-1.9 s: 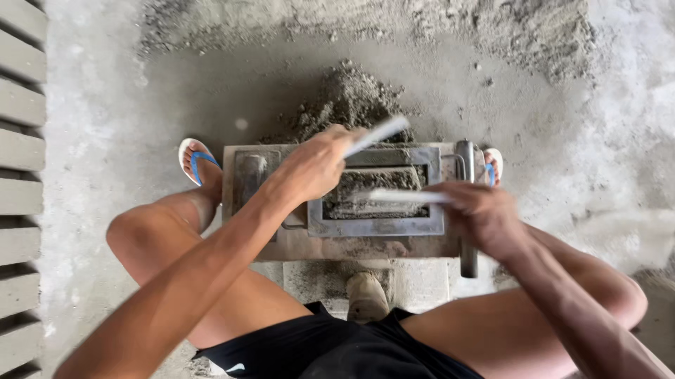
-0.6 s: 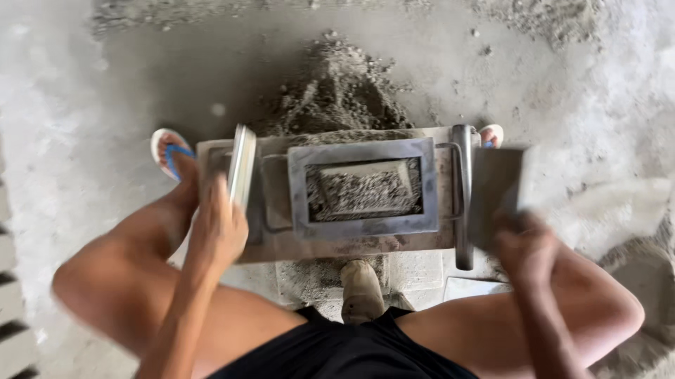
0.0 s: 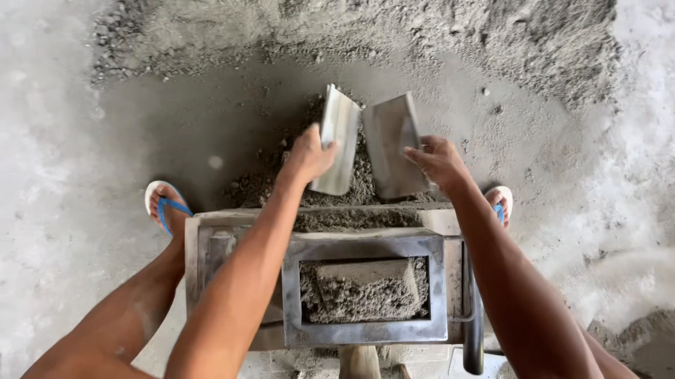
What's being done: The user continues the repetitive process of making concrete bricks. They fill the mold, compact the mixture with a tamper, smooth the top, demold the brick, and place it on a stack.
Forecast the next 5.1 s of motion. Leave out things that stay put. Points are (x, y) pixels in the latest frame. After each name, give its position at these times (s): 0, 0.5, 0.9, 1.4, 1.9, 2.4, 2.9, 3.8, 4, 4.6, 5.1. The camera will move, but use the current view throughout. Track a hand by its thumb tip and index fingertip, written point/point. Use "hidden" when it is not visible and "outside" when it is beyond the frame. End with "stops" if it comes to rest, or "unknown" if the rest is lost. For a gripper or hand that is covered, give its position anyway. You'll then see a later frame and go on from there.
dark metal liner plate: (394, 145) hidden hidden hidden (378, 148) stops
wooden tamper block: hidden outside outside outside outside (395, 309) (397, 336) (352, 353) (356, 356) (348, 354) (366, 349)
steel rod: (474, 316) (474, 316) (474, 316) (474, 316) (474, 316) (487, 287) outside outside outside outside outside
left hand: (343, 158)/(324, 141) (128, 235)/(143, 236) outside outside outside/(349, 334) (454, 347)/(424, 290) (441, 328)/(424, 290) (330, 348)/(327, 278) (335, 355)/(330, 281) (330, 350)/(324, 279) (349, 360)/(335, 275)
right hand: (399, 157)/(408, 155) (224, 199)/(247, 211) outside outside (513, 293)/(517, 273) (475, 268)/(492, 257) outside/(653, 349) outside outside outside outside

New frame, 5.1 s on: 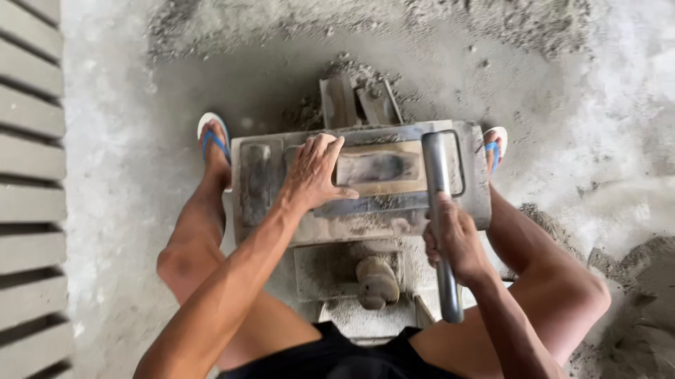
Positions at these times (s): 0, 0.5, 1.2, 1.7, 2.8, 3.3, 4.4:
wooden tamper block: (371, 168) (379, 171) (139, 267) (208, 311) hidden hidden hidden
steel rod: (442, 226) (449, 186) (458, 190) stops
flat metal scraper sheet: hidden hidden hidden hidden hidden (541, 295) (619, 326)
left hand: (361, 209)/(348, 153) (399, 195)/(387, 161) (166, 281)/(134, 265) (215, 298)/(196, 289) (457, 164)/(437, 132) outside/(653, 280) outside/(666, 274)
right hand: (444, 202)/(423, 230) (471, 197)/(476, 196) (157, 266)/(131, 254) (162, 281)/(136, 276) (532, 151)/(547, 129) (508, 300)/(505, 311) (573, 330)/(573, 337)

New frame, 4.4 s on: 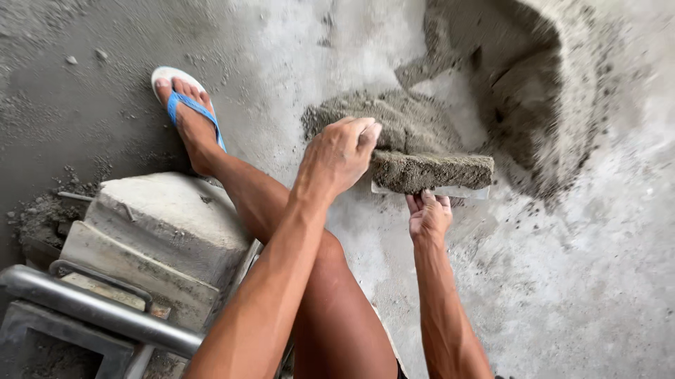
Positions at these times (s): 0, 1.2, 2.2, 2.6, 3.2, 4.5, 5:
flat metal scraper sheet: (431, 179) outside (16, 312) (34, 322) outside (225, 208) (416, 133)
left hand: (373, 134)/(373, 138) outside outside outside outside (177, 240)/(192, 250) (311, 172)/(319, 181)
right hand: (427, 195)/(434, 199) outside (11, 350)/(15, 310) (27, 353)/(14, 331) outside (264, 263)/(265, 179) (415, 139)/(425, 110)

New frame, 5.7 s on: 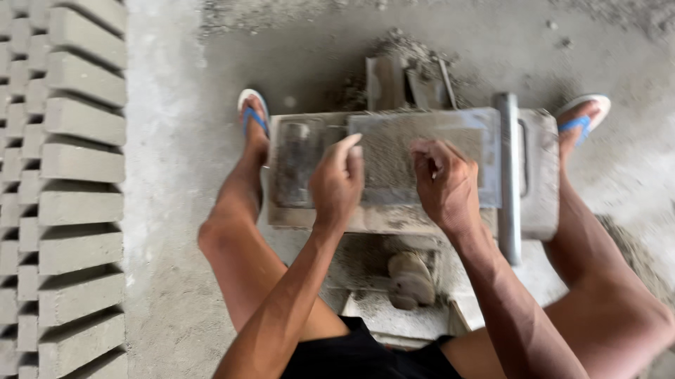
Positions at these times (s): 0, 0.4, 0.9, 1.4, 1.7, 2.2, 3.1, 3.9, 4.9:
steel rod: (508, 178) (508, 178) (492, 181) (497, 175) (494, 193) (480, 155) (442, 181) (423, 206) (425, 213)
dark metal tamper plate: (296, 163) (292, 155) (390, 159) (402, 165) (402, 162) (406, 177) (403, 168) (404, 165) (398, 161)
left hand: (359, 158)/(363, 142) (308, 141)/(280, 150) (404, 175)/(387, 144) (435, 183)/(423, 152) (439, 179)/(428, 138) (417, 199)/(402, 140) (383, 199)/(373, 140) (384, 198)/(372, 142) (376, 195)/(364, 143)
right hand: (421, 161)/(415, 162) (416, 155)/(412, 139) (519, 189)/(505, 195) (520, 180)/(511, 180) (509, 201)/(516, 188) (465, 156)/(478, 146) (422, 181)/(422, 183) (413, 180)/(408, 205) (424, 191)/(411, 221)

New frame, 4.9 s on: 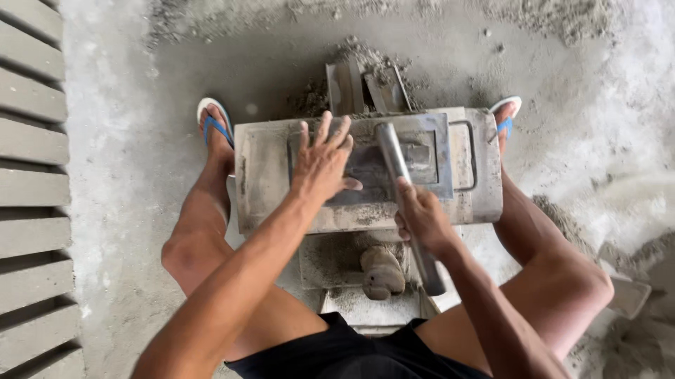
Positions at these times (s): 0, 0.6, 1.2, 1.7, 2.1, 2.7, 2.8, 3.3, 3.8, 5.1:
steel rod: (409, 208) (486, 159) (479, 167) stops
dark metal tamper plate: (378, 163) (383, 164) (390, 214) (403, 297) (403, 334) (409, 301) (410, 294) (397, 269) (255, 176) (29, 135)
metal brick mold with handles: (380, 162) (380, 162) (392, 211) (404, 283) (393, 258) (417, 278) stops
left hand: (362, 196)/(348, 147) (303, 134)/(301, 142) (339, 146)/(325, 162) (323, 255)/(319, 270) (327, 253)/(329, 261) (420, 316)/(402, 286) (430, 330)/(413, 290) (405, 297)/(388, 264) (278, 179)/(255, 180) outside/(109, 147)
right hand: (408, 189)/(397, 217) (481, 160)/(494, 165) (482, 219)/(470, 219) (500, 252)/(498, 273) (461, 246)/(450, 253) (470, 319)/(470, 289) (462, 324)/(470, 293) (444, 293)/(450, 254) (278, 163)/(264, 132) outside

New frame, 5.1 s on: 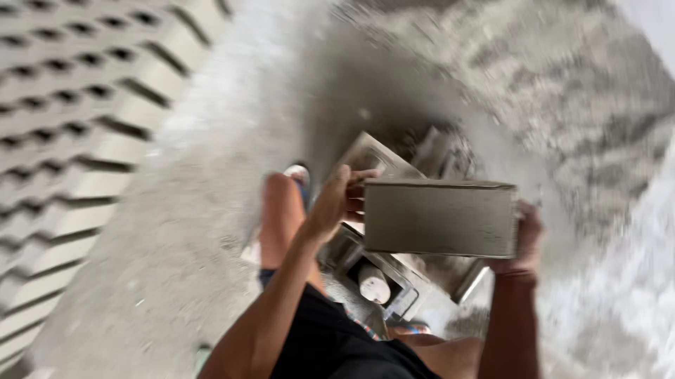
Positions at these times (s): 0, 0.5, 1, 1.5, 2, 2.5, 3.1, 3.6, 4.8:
fresh concrete brick: (440, 218) outside outside outside outside (20, 361) (14, 363) outside hidden
black rectangular base plate: hidden hidden hidden hidden hidden hidden hidden outside (207, 362)
left hand: (349, 173)/(379, 181) outside/(23, 58) unknown

